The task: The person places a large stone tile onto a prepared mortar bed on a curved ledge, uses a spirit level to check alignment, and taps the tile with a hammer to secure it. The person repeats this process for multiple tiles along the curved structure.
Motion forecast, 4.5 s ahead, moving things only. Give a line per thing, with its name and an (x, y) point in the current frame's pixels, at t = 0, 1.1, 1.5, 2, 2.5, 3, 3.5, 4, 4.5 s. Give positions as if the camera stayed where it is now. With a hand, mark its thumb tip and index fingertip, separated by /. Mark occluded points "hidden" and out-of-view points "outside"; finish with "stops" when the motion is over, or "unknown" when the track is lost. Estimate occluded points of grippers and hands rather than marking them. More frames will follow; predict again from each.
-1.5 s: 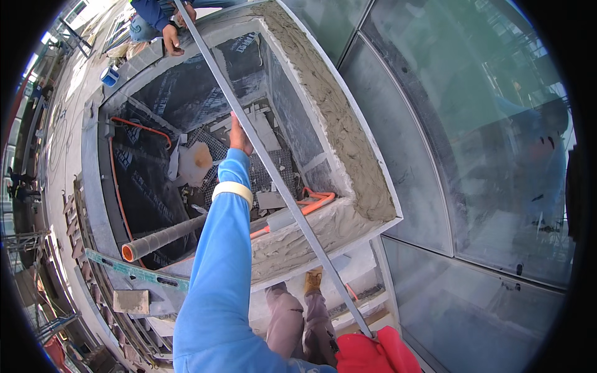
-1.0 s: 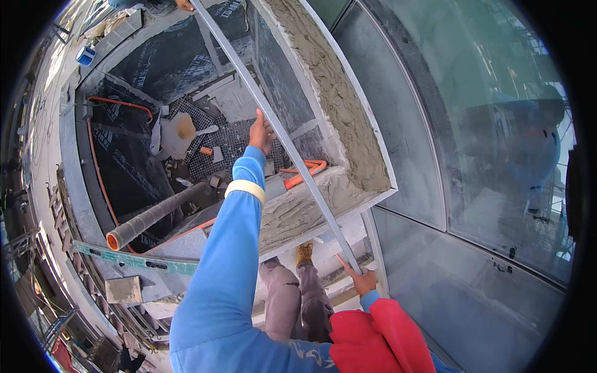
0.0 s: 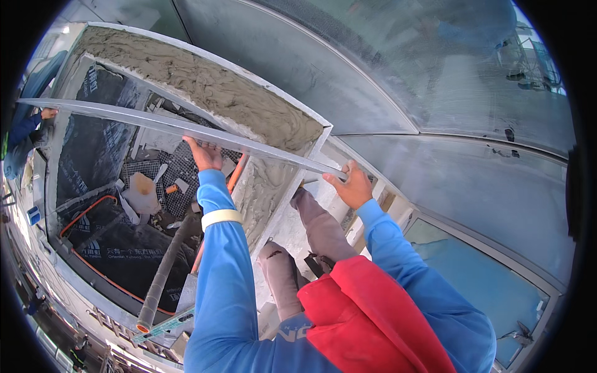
long grey granite tile: (177, 128) (200, 97) (188, 92) (186, 94) (198, 88) (197, 85) (198, 80) stops
left hand: (181, 139)/(194, 133) (198, 129)/(198, 140) (204, 139)/(207, 147) (218, 146)/(224, 157) (223, 145)/(232, 152) (223, 141)/(231, 152) (224, 133)/(234, 143) (227, 129)/(235, 140) (229, 125)/(240, 136)
right hand: (323, 178)/(346, 171) (319, 124)/(321, 131) (311, 129)/(313, 135) (315, 135)/(318, 140) (325, 133)/(326, 126) (320, 137)/(324, 124) (320, 135)/(323, 124) stops

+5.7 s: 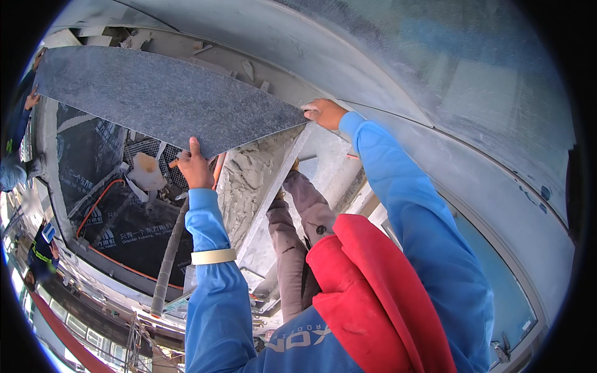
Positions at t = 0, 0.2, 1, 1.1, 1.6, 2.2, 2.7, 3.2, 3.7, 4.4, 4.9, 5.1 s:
long grey granite tile: (159, 95) (153, 93) (137, 88) (140, 86) (144, 81) (145, 82) (146, 87) stops
left hand: (191, 137)/(200, 152) (196, 139)/(202, 156) (210, 137)/(213, 150) (210, 135)/(210, 149) (212, 131)/(214, 145) (212, 130)/(216, 146) (211, 132)/(214, 149) (210, 135)/(211, 153) (210, 135)/(210, 152) (180, 128)/(165, 138) (183, 124)/(165, 136) (186, 123)/(166, 133)

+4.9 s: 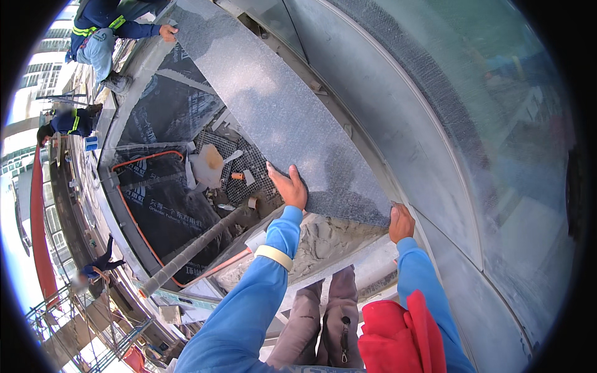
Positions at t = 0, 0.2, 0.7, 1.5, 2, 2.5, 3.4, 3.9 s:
long grey granite tile: (275, 110) (273, 107) (272, 106) (279, 111) (291, 125) (313, 141) (306, 138) (283, 114)
right hand: (394, 209)/(392, 204) (396, 207)/(395, 204) (398, 205)/(395, 203) (391, 211)/(387, 199) (395, 210)/(388, 198) (385, 195)/(382, 184) stops

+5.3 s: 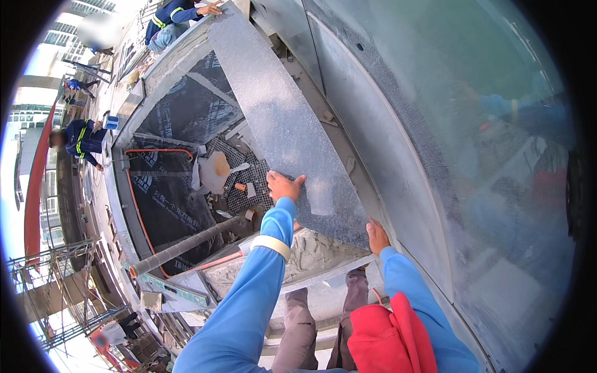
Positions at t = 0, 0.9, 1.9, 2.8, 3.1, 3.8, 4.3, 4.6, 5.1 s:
long grey granite tile: (287, 126) (278, 115) (285, 124) (279, 122) (279, 120) (280, 123) (277, 122) (281, 121) (280, 118)
left hand: (304, 178)/(269, 172) (280, 296)/(263, 291) (233, 175)/(241, 173) (280, 225)/(270, 214) (258, 244)/(250, 236) (277, 241)/(268, 234) stops
right hand: (368, 225)/(367, 216) (411, 266)/(414, 258) (371, 191)/(375, 193) (369, 193)/(372, 197) (369, 193)/(372, 196) (373, 195)/(375, 199) (374, 194)/(377, 199) (372, 193)/(375, 199) (369, 192)/(372, 196)

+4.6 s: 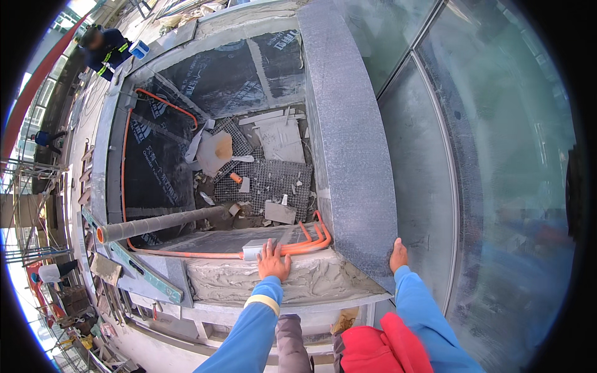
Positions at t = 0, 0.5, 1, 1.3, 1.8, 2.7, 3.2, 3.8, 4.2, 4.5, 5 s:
long grey granite tile: (353, 138) (354, 135) (356, 137) (356, 137) (361, 184) (356, 147) (357, 147) (356, 152) (355, 136) (356, 142) (353, 143)
left hand: (288, 256)/(279, 243) (287, 254)/(277, 241) (288, 254)/(278, 243) (288, 254)/(279, 244) (286, 252)/(277, 243) (289, 252)/(280, 245) (289, 252)/(280, 245) (289, 253)/(280, 245) (289, 253)/(280, 245) (289, 253)/(280, 244) (242, 105)/(241, 108)
right hand: (399, 237)/(394, 242) (397, 236)/(392, 239) (399, 235)/(393, 239) (399, 235)/(394, 239) (401, 233)/(396, 238) (406, 230)/(405, 234) (405, 231)/(404, 238) (405, 231)/(403, 237) (399, 233)/(394, 239) (399, 234)/(394, 242) (401, 237)/(395, 244)

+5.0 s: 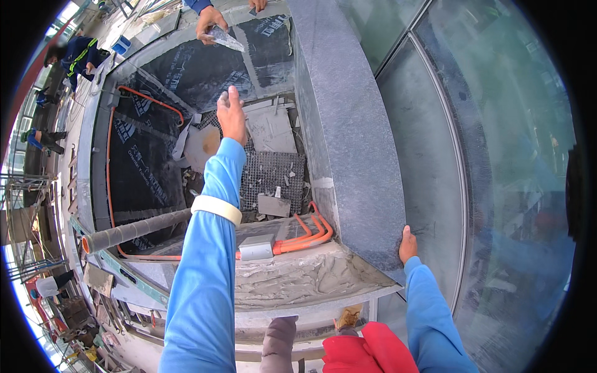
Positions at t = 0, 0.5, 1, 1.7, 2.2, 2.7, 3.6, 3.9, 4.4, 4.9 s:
long grey granite tile: (354, 126) (362, 127) (360, 108) (371, 127) (389, 152) (406, 179) (395, 144) (392, 141) (398, 149) (398, 163)
small granite offcut wedge: (225, 39) (225, 118) (251, 266) (140, 296) (95, 258) (138, 248) (344, 192) (348, 195) (353, 198) (353, 204)
left hand: (230, 87)/(229, 93) (233, 126)/(238, 134) (259, 272)/(254, 266) (145, 296)/(147, 299) (95, 256)/(89, 257) (102, 287)/(103, 283) (340, 201)/(336, 194) (341, 203)/(340, 192) (344, 207)/(346, 204) (348, 212)/(348, 202)
right hand: (408, 225)/(400, 233) (413, 223)/(409, 228) (413, 217)/(414, 219) (419, 209)/(422, 208) unknown

